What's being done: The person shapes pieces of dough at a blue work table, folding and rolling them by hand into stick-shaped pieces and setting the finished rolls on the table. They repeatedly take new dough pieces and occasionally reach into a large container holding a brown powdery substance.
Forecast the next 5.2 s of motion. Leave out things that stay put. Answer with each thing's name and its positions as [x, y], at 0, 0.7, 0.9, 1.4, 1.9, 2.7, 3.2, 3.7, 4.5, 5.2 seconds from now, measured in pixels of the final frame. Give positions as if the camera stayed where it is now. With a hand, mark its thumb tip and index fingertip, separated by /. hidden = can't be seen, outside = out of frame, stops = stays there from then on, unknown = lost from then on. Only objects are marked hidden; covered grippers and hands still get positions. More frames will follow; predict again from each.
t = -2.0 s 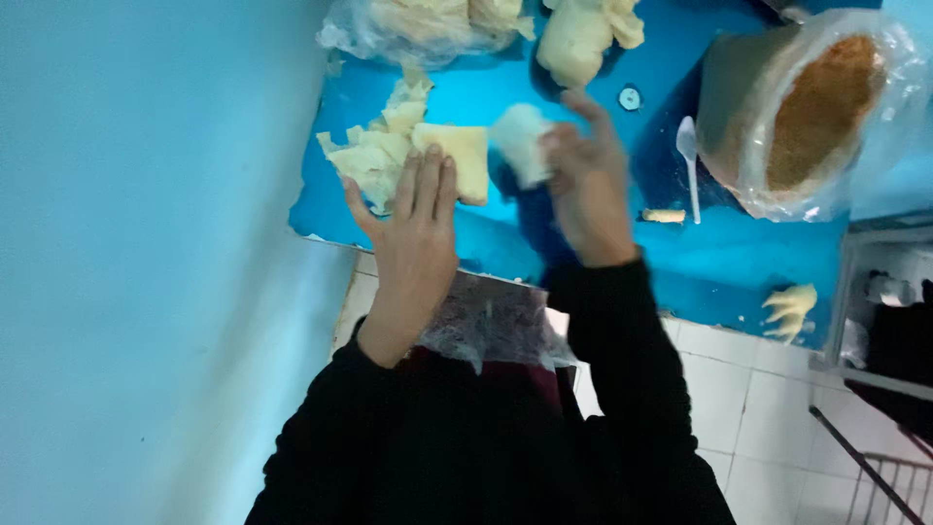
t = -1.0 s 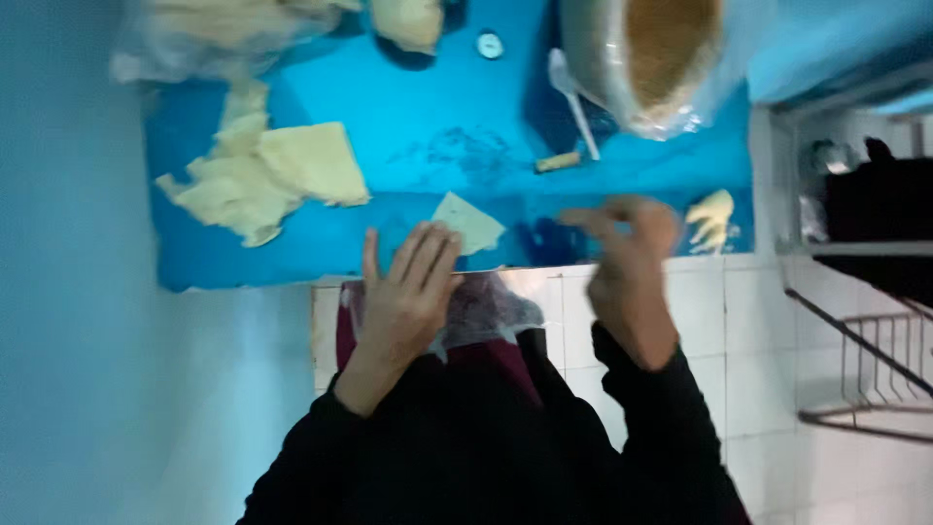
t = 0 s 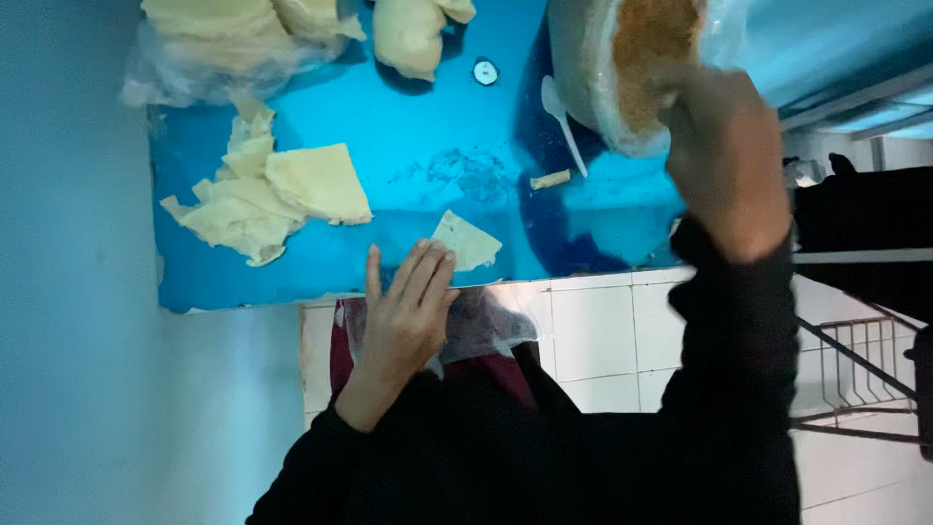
pale pastry wrapper piece: [465, 242] [465, 242] [465, 242] [457, 237] [468, 233] [456, 221] [456, 220] [451, 220] [459, 203] [568, 205]
left hand: [454, 292]/[449, 258] [430, 274]/[413, 254] [437, 266]/[420, 256] [434, 258]/[422, 249] [438, 259]/[439, 249] [444, 238]/[449, 232] [446, 243]/[447, 235] [433, 241]/[436, 240] [375, 207]/[327, 163] [327, 215]/[297, 177]
right hand: [673, 122]/[657, 104] [651, 67]/[674, 27] [549, 169]/[556, 120] [493, 244]/[471, 219] [508, 240]/[493, 190] [470, 237]/[442, 171] [479, 233]/[459, 184] [476, 235]/[457, 190] [466, 206]/[462, 158] [569, 200]/[567, 145]

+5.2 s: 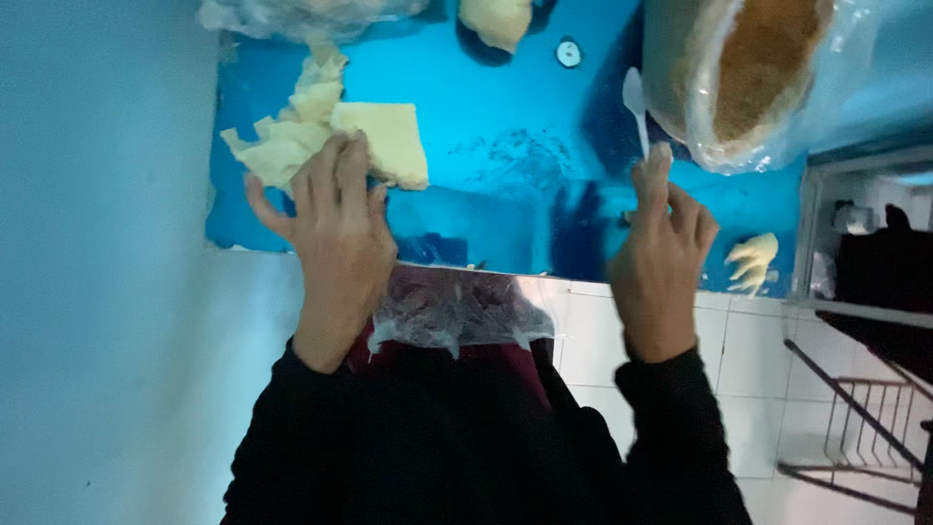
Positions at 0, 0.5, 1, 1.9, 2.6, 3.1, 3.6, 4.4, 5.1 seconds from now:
pale pastry wrapper piece: [631, 217] [650, 228] stops
pale pastry wrapper piece: hidden [379, 129] [556, 103] [517, 247] [520, 237] [527, 237] [527, 237] [507, 238] [527, 233]
left hand: [379, 182]/[357, 138] [359, 176]/[356, 131] [361, 190]/[381, 142] [480, 289]/[496, 267] [485, 277]/[504, 252] [485, 278]/[503, 255] [490, 281]/[497, 252] [491, 256]/[481, 241] [504, 260]/[495, 242]
right hand: [631, 211]/[646, 153] [399, 130]/[414, 55] [564, 124]/[604, 60] [755, 351]/[736, 292] [549, 225]/[522, 192] [636, 251]/[600, 236] [712, 122]/[741, 40] [512, 239]/[518, 199] [570, 246]/[574, 191]

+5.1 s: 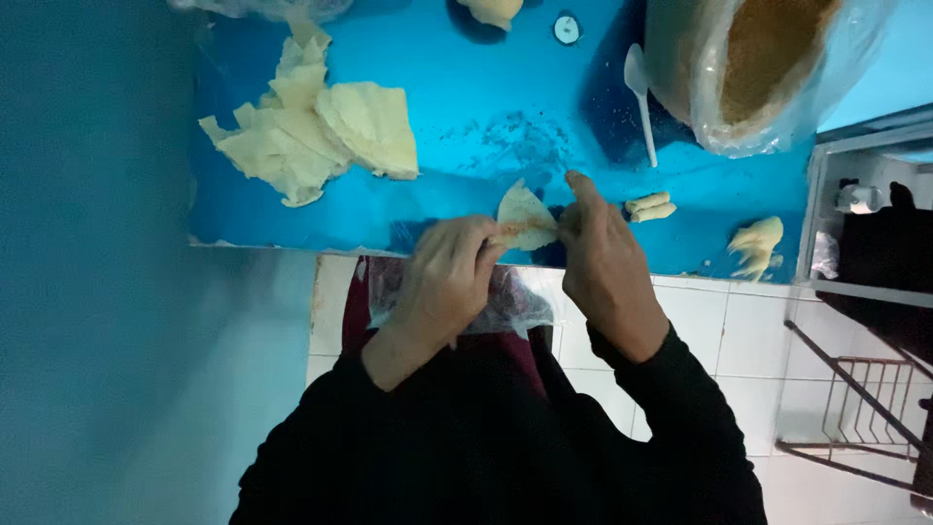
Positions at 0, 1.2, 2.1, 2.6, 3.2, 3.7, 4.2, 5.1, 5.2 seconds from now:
pale pastry wrapper piece: [525, 220] [518, 204] [518, 202] [628, 190] stops
pale pastry wrapper piece: hidden hidden hidden hidden hidden [435, 114] [551, 209] [541, 227] [541, 220]
left hand: [501, 248]/[492, 230] [502, 247]/[510, 221] [495, 243]/[494, 210] [480, 185]/[434, 110] [365, 178]/[348, 131] [356, 184]/[367, 134] [486, 226]/[475, 178] [526, 242]/[515, 227] [516, 222]/[512, 219]
right hand: [569, 233]/[573, 176] [535, 222]/[532, 161] [548, 221]/[536, 186] [549, 204]/[547, 134] [458, 185]/[461, 116] [466, 97]/[475, 45] [585, 174]/[589, 116] [564, 224]/[561, 150] [566, 214]/[563, 145]

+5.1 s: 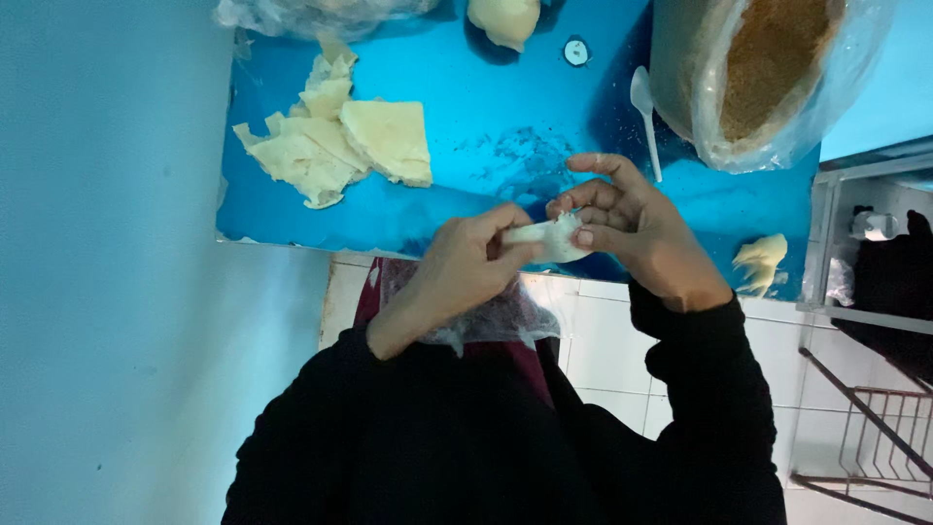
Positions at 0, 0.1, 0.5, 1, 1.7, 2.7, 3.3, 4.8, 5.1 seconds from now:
pale pastry wrapper piece: [551, 239] [551, 233] [536, 211] [534, 214] [535, 215] [523, 232] stops
left hand: [536, 253]/[526, 239] [526, 234]/[522, 231] [501, 228]/[521, 217] [498, 258]/[520, 237] [494, 259]/[515, 240] [500, 299]/[512, 258] [497, 287]/[510, 256] [484, 255]/[477, 233] [490, 243]/[475, 227]
right hand: [573, 237]/[571, 166] [576, 227]/[574, 162] [572, 228]/[586, 171] [561, 211]/[576, 156] [630, 213]/[675, 156] [734, 304]/[713, 255] [635, 264]/[593, 236] [755, 89]/[826, 5] [596, 189]/[605, 145]

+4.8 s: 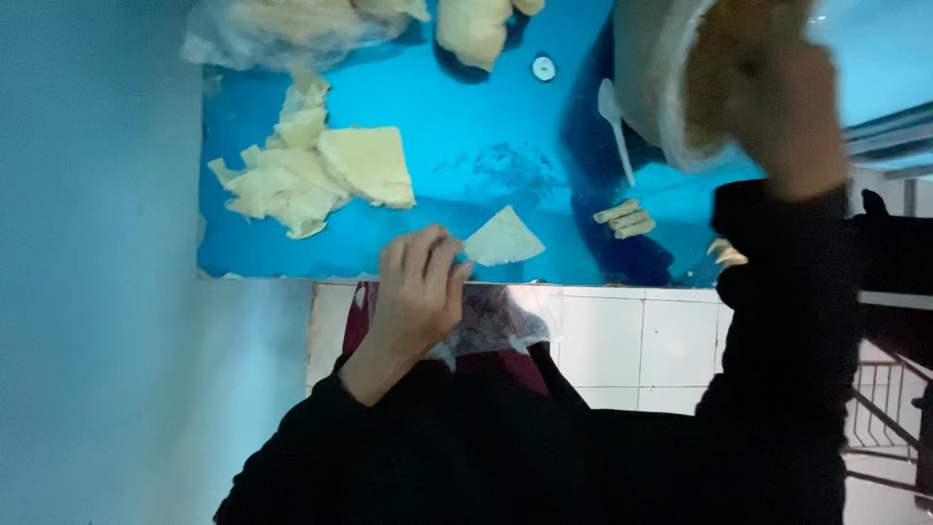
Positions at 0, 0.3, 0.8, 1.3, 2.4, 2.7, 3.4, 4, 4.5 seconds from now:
pale pastry wrapper piece: [503, 239] [503, 239] [502, 237] [512, 235] [507, 223] [503, 222] [507, 238] [551, 213] [567, 199]
left hand: [468, 266]/[460, 245] [473, 254]/[457, 239] [472, 251]/[463, 245] [484, 263]/[487, 248] [484, 244]/[489, 236] [488, 225]/[484, 228] [486, 272]/[483, 254] [447, 234]/[419, 176] [354, 215]/[359, 189]
right hand: [710, 89]/[765, 11] [571, 195]/[576, 153] [537, 243]/[519, 205] [551, 246]/[551, 189] [517, 246]/[518, 202] [515, 227]/[521, 159] [525, 255]/[527, 223] [558, 219]/[570, 176] [393, 179]/[382, 113]

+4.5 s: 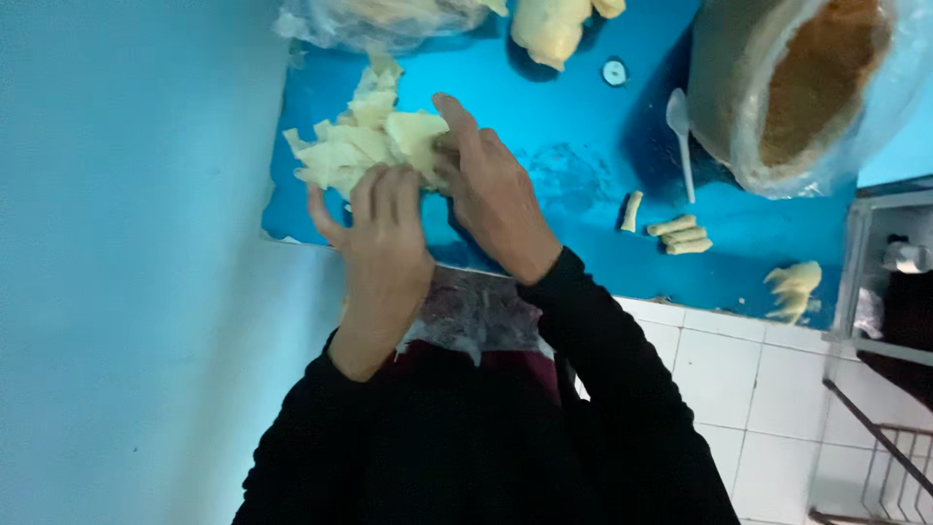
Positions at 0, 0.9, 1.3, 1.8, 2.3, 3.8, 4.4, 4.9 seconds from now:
torn pale pastry wrapper piece: hidden [546, 208] [564, 250] [559, 255] [586, 197] [561, 232] [549, 243] [559, 237]
left hand: [409, 204]/[417, 179] [429, 218]/[446, 192] [508, 266]/[536, 244] [537, 246]/[534, 245] [553, 199]/[557, 194] [550, 300]/[561, 243] [535, 308]/[547, 255] [537, 299]/[549, 254]
right hand: [451, 173]/[451, 107] [599, 213]/[597, 187] [605, 264]/[602, 241] [576, 275]/[591, 220] [617, 219]/[641, 158] [619, 235]/[570, 205] [711, 230]/[696, 183] [757, 134]/[789, 70]

